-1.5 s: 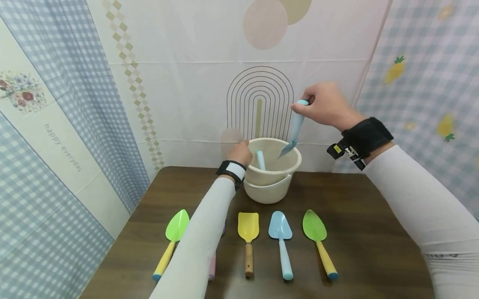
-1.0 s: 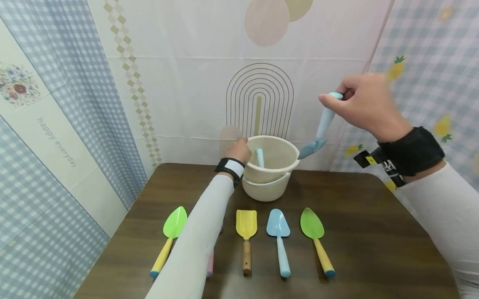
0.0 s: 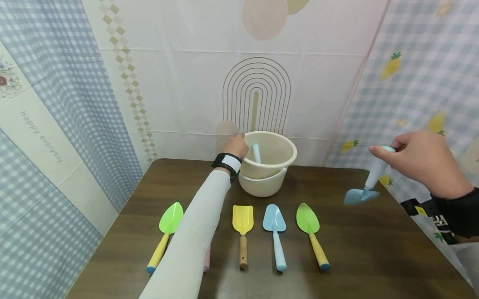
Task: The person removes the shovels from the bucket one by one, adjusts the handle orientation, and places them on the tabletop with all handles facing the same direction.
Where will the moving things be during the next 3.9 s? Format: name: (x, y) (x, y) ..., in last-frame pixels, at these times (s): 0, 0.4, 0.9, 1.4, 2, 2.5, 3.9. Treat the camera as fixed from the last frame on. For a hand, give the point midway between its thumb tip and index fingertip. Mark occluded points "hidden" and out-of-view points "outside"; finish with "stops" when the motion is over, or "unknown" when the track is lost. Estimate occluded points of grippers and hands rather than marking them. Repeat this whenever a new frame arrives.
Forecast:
light blue shovel: (370, 184) (361, 204) (358, 210) (358, 221) (344, 224) (342, 225) (342, 230)
right hand: (389, 153) (377, 179) (371, 194) (375, 217) (358, 237) (355, 248) (353, 259)

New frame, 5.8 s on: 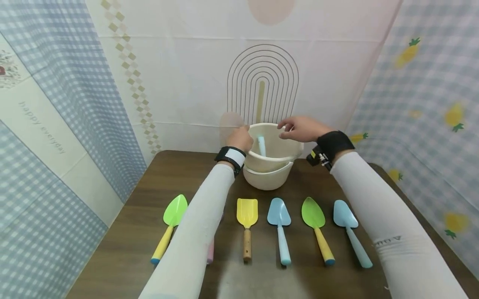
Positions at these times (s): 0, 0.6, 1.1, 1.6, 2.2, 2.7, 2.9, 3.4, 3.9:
light blue shovel: (262, 148) (262, 148) hidden hidden (264, 142) (265, 132) (269, 130) (296, 127) (338, 121)
right hand: (281, 133) (260, 137) (254, 141) (258, 143) (266, 127) (269, 108) (275, 105) (301, 96) (345, 85)

